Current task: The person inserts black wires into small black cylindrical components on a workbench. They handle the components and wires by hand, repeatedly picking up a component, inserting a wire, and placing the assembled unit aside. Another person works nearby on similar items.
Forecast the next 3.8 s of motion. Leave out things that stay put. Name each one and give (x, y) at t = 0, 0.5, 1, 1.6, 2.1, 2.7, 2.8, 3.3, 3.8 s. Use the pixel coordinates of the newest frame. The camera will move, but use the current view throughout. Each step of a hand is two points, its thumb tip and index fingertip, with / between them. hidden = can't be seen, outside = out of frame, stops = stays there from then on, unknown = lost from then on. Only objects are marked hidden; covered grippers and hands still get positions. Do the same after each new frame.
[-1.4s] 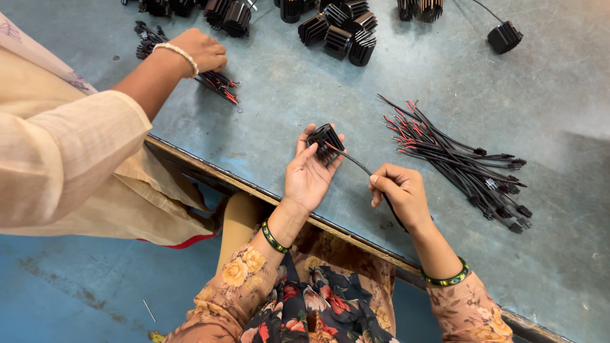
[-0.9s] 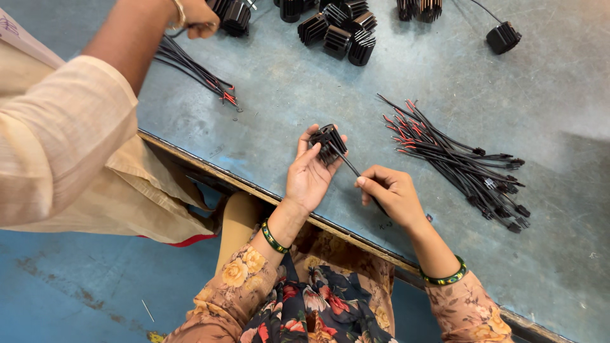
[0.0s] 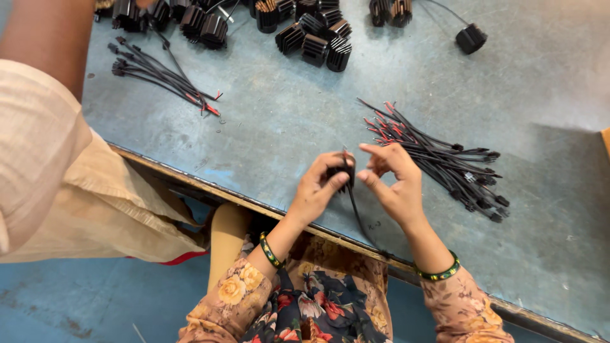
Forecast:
black finned cylindrical component: (340, 176) (357, 184) (359, 141) (415, 35) stops
black wire with red tip: (355, 208) (408, 136) (406, 75) (448, 4) outside stops
black finned cylindrical component: (315, 50) (315, 50) (315, 50) (315, 50) (315, 50) (315, 50) (315, 50) (316, 52) (323, 113)
left hand: (346, 175)/(347, 165) (363, 200)/(358, 168) (353, 180)/(332, 144) (351, 174)/(340, 149) (352, 175)/(348, 158) (348, 154)/(347, 144) (351, 136)/(346, 120) (312, 70)/(317, 39) (325, 112)/(320, 113)
right hand: (358, 172)/(362, 156) (431, 96)/(428, 108) (443, 20)/(448, 36) (445, 10)/outside (405, 137)/(409, 131) (411, 157)/(419, 141) (416, 155)/(424, 140) (439, 139)/(444, 136) (443, 138)/(441, 136)

